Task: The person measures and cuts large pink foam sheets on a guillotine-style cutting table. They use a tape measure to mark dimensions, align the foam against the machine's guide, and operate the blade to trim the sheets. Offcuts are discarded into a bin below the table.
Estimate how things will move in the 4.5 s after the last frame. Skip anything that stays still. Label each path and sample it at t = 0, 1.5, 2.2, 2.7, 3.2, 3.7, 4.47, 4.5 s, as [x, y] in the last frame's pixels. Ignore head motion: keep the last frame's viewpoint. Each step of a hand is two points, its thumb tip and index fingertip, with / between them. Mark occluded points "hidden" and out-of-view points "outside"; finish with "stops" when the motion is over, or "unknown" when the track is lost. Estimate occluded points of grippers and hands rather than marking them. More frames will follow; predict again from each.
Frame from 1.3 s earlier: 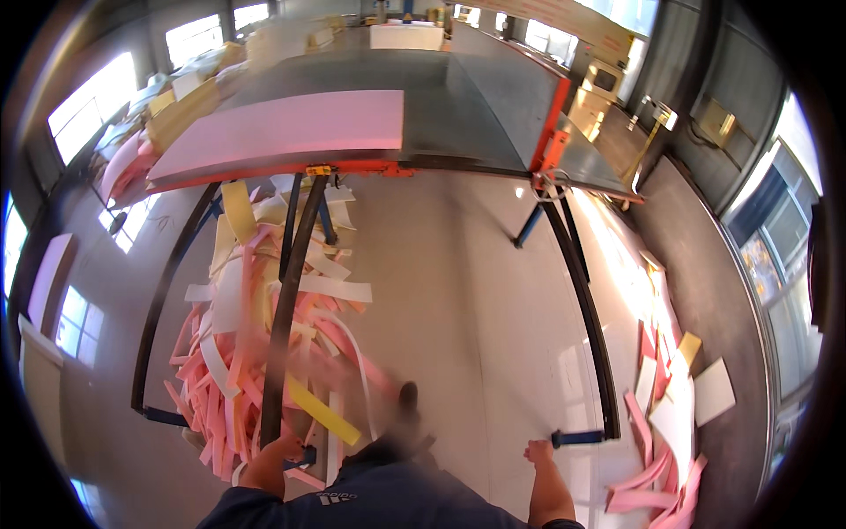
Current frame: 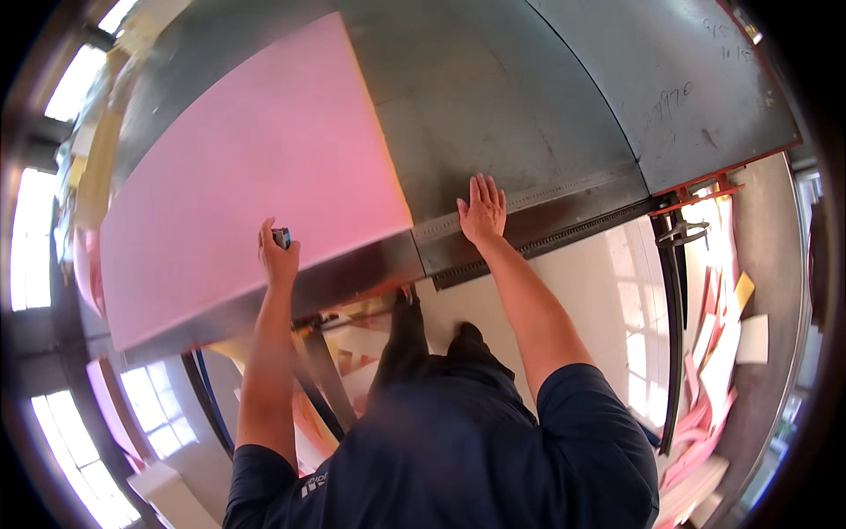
large pink foam sheet: [258, 192] [235, 139] [254, 126] [269, 118] [276, 110] [284, 116] [295, 111] [294, 111]
small blue tape measure: [282, 238] [329, 220] [325, 216] [329, 211] [327, 211] [327, 205] [323, 197] [322, 197]
sliding metal cutting table: [423, 132] [334, 21] [358, 23] [383, 26] [392, 21] [409, 30] [422, 49] [423, 49]
left hand: [291, 244]/[273, 221] [331, 224]/[324, 204] [329, 217]/[321, 202] [333, 208]/[323, 194] [333, 206]/[327, 190] [330, 208]/[327, 192] [325, 202]/[323, 183] [325, 202]/[323, 183]
right hand: [463, 205]/[476, 182] [469, 205]/[485, 181] [470, 200]/[485, 175] [471, 200]/[487, 175] [472, 196]/[489, 173] [471, 196]/[489, 173] [470, 188]/[489, 166] [470, 187]/[489, 165]

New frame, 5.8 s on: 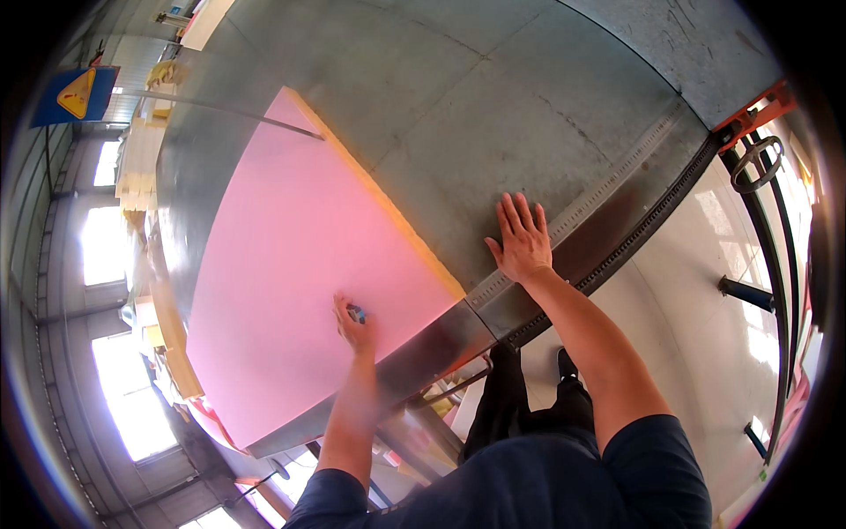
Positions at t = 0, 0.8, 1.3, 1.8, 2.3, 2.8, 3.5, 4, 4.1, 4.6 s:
large pink foam sheet: [297, 264] [313, 264] [313, 258] [311, 257] [316, 252] [314, 257] [311, 281] stops
small blue tape measure: [356, 313] [352, 297] [350, 292] [349, 286] [348, 282] [349, 279] [454, 377] [467, 354] [467, 355] [475, 359]
sliding metal cutting table: [383, 159] [414, 176] [418, 181] [423, 172] [428, 164] [425, 169] [424, 186] [421, 198] [423, 199] [409, 181]
left hand: [362, 316]/[350, 301] [360, 298]/[348, 285] [358, 293]/[347, 280] [357, 288]/[347, 274] [356, 284]/[346, 272] [358, 282]/[346, 268] [456, 380]/[447, 360] [471, 362]/[458, 340] [472, 363]/[459, 342] [479, 365]/[465, 346]
right hand: [492, 238]/[503, 204] [490, 225]/[501, 192] [490, 220]/[503, 187] unknown

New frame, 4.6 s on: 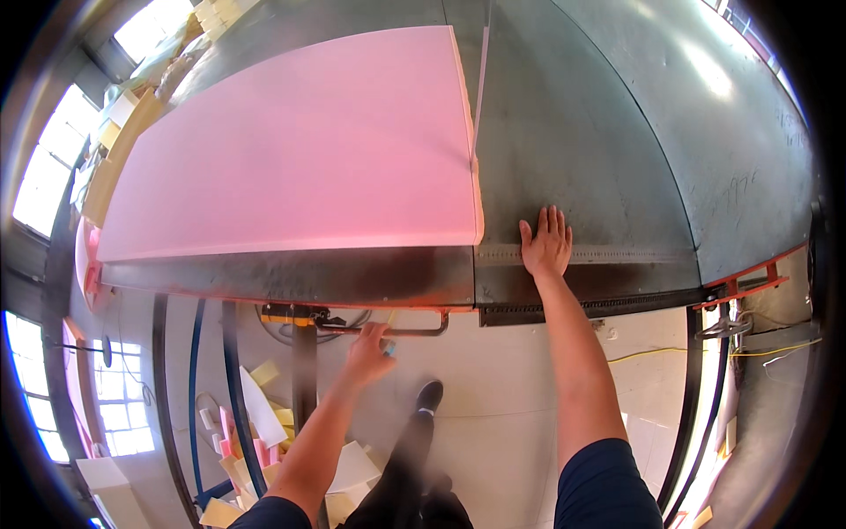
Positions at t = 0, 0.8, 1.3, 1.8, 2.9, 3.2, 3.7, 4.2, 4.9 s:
thin pink-orange foam strip: [471, 132] [471, 132] [462, 126] [486, 136] [224, 303] outside outside hidden hidden
small blue tape measure: [389, 348] [384, 361] hidden hidden hidden hidden hidden outside hidden
sliding metal cutting table: [463, 145] [451, 99] [427, 79] [447, 109] [401, 143] [305, 124] [281, 150] [297, 81] [467, 182]
left hand: [388, 357]/[388, 328] [391, 371]/[387, 347] [404, 391]/[392, 361] [395, 370]/[394, 351] [129, 424]/[133, 428] unknown
right hand: [527, 223]/[547, 208] [522, 234]/[542, 217] [468, 219]/[497, 222] [519, 213]/[513, 214] [484, 422]/[477, 398] [452, 416]/[444, 384] [468, 437]/[477, 403] [443, 441]/[445, 418] [428, 492]/[427, 473]

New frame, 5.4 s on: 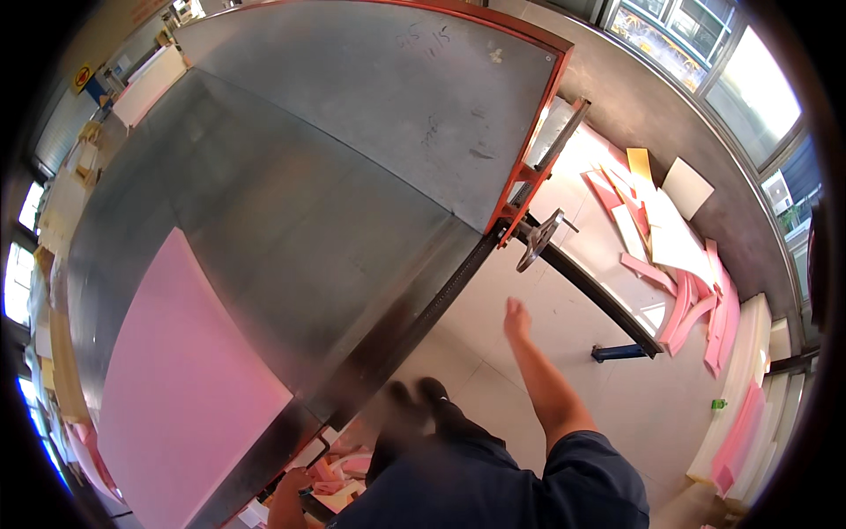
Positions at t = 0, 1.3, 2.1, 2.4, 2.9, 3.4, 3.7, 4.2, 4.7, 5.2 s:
large pink foam sheet: [178, 390] [178, 390] [178, 390] [178, 390] [178, 390] [178, 390] [178, 390] [178, 390] [178, 390] [198, 387]
sliding metal cutting table: [245, 278] [374, 245] [374, 245] [374, 245] [374, 245] [374, 245] [228, 327] [249, 351] [228, 340] [209, 312]
metal handwheel: [541, 239] [541, 239] [574, 245] stops
grey guide fence with red frame: [403, 93] [403, 93] [513, 113] [401, 76] stops
left hand: [314, 481]/[305, 472] [455, 299]/[452, 289] [593, 242]/[582, 252] [574, 248]/[565, 248] [517, 317]/[512, 321] [395, 414]/[385, 417] [353, 446]/[340, 442] [347, 436]/[337, 431] [351, 437]/[345, 433] [354, 449]/[343, 446]
right hand: [509, 299]/[513, 302] [567, 188]/[575, 189] [581, 212]/[578, 219] [574, 229]/[580, 235] [576, 222]/[587, 230] [553, 242]/[552, 236] [490, 352]/[495, 349] [519, 344]/[525, 340] [460, 345]/[464, 338] [285, 352]/[297, 344]

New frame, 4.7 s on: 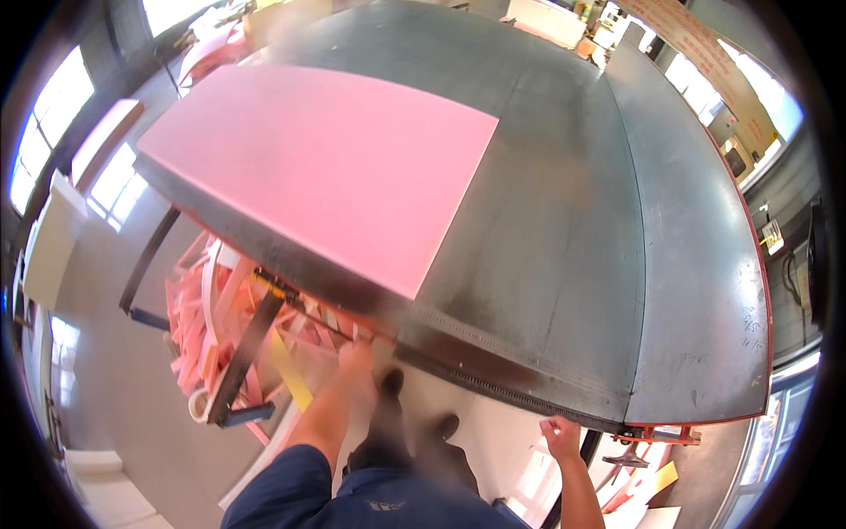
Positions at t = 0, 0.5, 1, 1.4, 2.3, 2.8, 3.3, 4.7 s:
large pink foam sheet: [330, 165] [342, 165] [314, 117] [321, 61] [367, 145] [523, 141] [564, 246] [592, 289]
small blue tape measure: hidden hidden [380, 326] [292, 360] [324, 308] [340, 283] hidden hidden
sliding metal cutting table: [449, 192] [477, 156] [459, 211] stops
left hand: [366, 353]/[365, 344] [362, 362]/[356, 348] [365, 284]/[384, 277] [261, 318]/[286, 307] [273, 213]/[291, 215] [337, 232]/[361, 229] [420, 214]/[420, 223] [435, 282]/[438, 277]
right hand: [542, 425]/[546, 425] [447, 257]/[451, 266] [404, 110]/[404, 143] outside/[351, 25] [504, 125]/[507, 135] [691, 326]/[693, 304] [552, 431]/[559, 427] [597, 446]/[600, 440]

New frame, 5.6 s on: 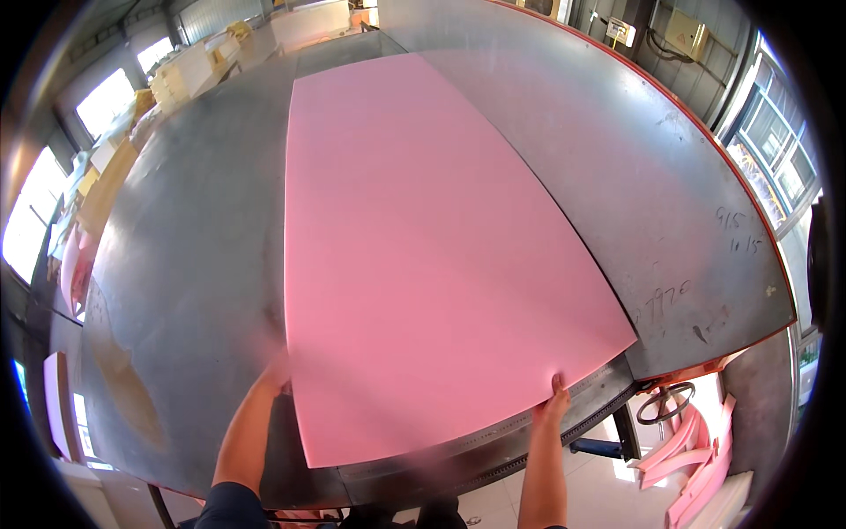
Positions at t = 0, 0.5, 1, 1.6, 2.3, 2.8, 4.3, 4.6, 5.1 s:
large pink foam sheet: [430, 258] [453, 279] [466, 283] [443, 257] [486, 283] [622, 316] stops
small blue tape measure: hidden hidden [285, 381] [298, 420] [367, 467] [595, 464] hidden hidden hidden
grey guide fence with red frame: [634, 185] [634, 185] [634, 185] [634, 185] [634, 185] [634, 185] [684, 274] [684, 275] [662, 274]
left hand: [305, 352]/[306, 346] [309, 359]/[309, 351] [309, 355]/[310, 352] [316, 405]/[304, 382] [360, 449]/[363, 441] [603, 454]/[602, 440] [666, 419]/[653, 419] stops
right hand: [555, 373]/[556, 365] [555, 371]/[551, 381] [549, 363]/[545, 374] [570, 424]/[573, 424] [671, 413]/[674, 413] [674, 373]/[669, 383] [673, 378]/[671, 396] [672, 380]/[669, 390] [657, 356]/[655, 355]

